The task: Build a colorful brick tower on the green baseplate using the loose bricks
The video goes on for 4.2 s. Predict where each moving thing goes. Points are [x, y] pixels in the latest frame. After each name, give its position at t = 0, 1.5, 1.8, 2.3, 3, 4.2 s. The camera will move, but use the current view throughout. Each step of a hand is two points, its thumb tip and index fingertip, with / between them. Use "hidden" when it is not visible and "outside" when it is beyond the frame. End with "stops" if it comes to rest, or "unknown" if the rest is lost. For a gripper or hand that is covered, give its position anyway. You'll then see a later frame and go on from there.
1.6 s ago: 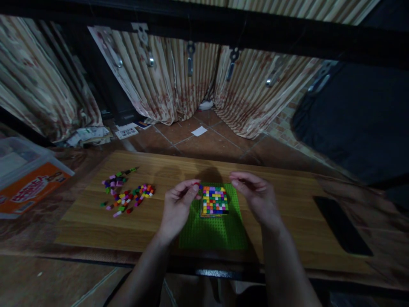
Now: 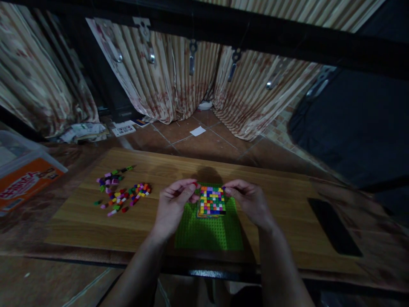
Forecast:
small red brick: [195, 184] [221, 190] stops
left hand: [196, 186]/[196, 182] [217, 195]/[223, 192] [222, 193]/[225, 192] stops
right hand: [225, 189]/[224, 189] [243, 178]/[240, 175] [230, 183]/[225, 183] [225, 192]/[223, 187] stops

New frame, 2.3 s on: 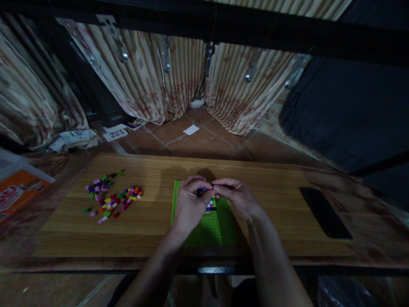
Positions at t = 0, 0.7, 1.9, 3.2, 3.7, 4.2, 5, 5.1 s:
small orange-yellow brick: hidden hidden hidden hidden hidden [143, 207] [120, 201] [125, 203]
small red brick: hidden hidden hidden hidden hidden [145, 204] [115, 202] [120, 204]
left hand: [214, 190]/[214, 189] [210, 191]/[213, 187] [211, 190]/[213, 188] [62, 190]/[69, 189] [13, 203]/[24, 201] [15, 203]/[24, 202] [97, 201]/[109, 201] [111, 203]/[123, 204]
right hand: [214, 189]/[212, 184] [212, 188]/[211, 185] [213, 188]/[212, 185] [158, 186]/[157, 183] [126, 211]/[128, 190] [144, 209]/[140, 206] [120, 204]/[116, 204] [124, 205]/[120, 204]

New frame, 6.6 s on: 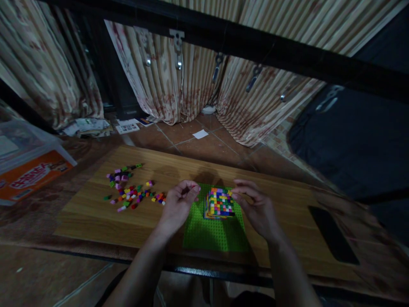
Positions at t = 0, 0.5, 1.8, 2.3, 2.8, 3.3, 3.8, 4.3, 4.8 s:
small red brick: [197, 188] [200, 187] [213, 191] [211, 193] hidden hidden hidden hidden hidden
left hand: [202, 188]/[201, 191] [205, 187]/[204, 189] [212, 192]/[214, 188] [215, 193]/[214, 196] [212, 194]/[209, 195] [209, 189]/[207, 188] [209, 191]/[208, 191] [213, 194]/[213, 193] [222, 195]/[223, 192]
right hand: [234, 194]/[231, 194] [231, 196]/[230, 195] [220, 198]/[218, 190] [213, 198]/[208, 198] unknown

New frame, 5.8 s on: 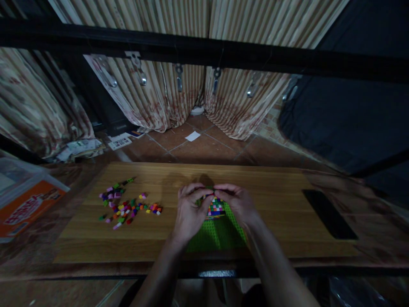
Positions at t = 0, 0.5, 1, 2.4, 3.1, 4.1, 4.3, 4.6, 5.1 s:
left hand: [211, 196]/[214, 193] [210, 195]/[214, 194] [211, 194]/[213, 189] [214, 193]/[213, 188] [218, 192]/[216, 189] [192, 183]/[196, 181] [156, 180]/[163, 181] [100, 192]/[109, 193] [93, 201]/[103, 198]
right hand: [214, 192]/[214, 188] [213, 192]/[214, 187] [214, 192]/[215, 187] [219, 189]/[217, 186] [220, 191]/[218, 188] [237, 175]/[232, 176] [235, 175]/[232, 175] [155, 221]/[153, 210] [152, 216]/[148, 208]

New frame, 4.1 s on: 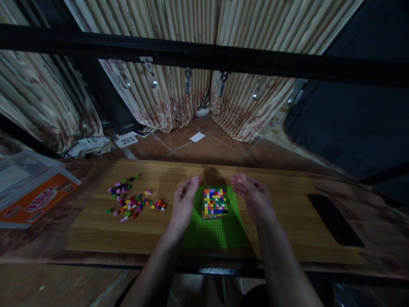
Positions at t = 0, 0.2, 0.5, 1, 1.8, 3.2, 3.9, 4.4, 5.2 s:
handful of small colorful bricks: [158, 205] [158, 205] [158, 205] [157, 207] [150, 202] [177, 207] [184, 206] stops
left hand: [196, 181]/[200, 180] [162, 177]/[168, 178] [111, 185]/[119, 187] [104, 193]/[113, 192] unknown
right hand: [240, 175]/[235, 176] [238, 175]/[235, 175] [160, 216]/[158, 206] [156, 212]/[153, 204] [149, 207]/[151, 200] [184, 202]/[179, 206] [215, 194]/[213, 193] [215, 194]/[215, 194] [212, 190]/[211, 189]

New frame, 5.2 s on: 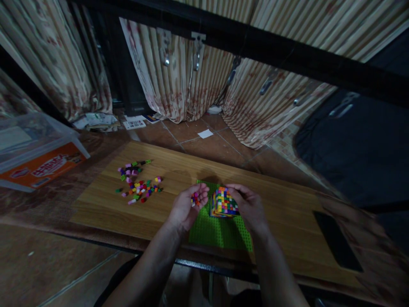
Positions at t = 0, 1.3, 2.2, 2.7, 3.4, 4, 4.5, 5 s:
left hand: [202, 187]/[204, 185] [182, 173]/[207, 172] [196, 184]/[202, 185] [202, 189]/[206, 189] [203, 189]/[205, 188] [198, 184]/[205, 185] [187, 175]/[210, 177] [189, 176]/[209, 178]
right hand: [228, 189]/[225, 187] [204, 200]/[201, 199] [233, 190]/[230, 188] [228, 193]/[224, 194] [225, 190]/[226, 186] [224, 190]/[224, 187] [220, 191]/[213, 186] [207, 196]/[202, 194]

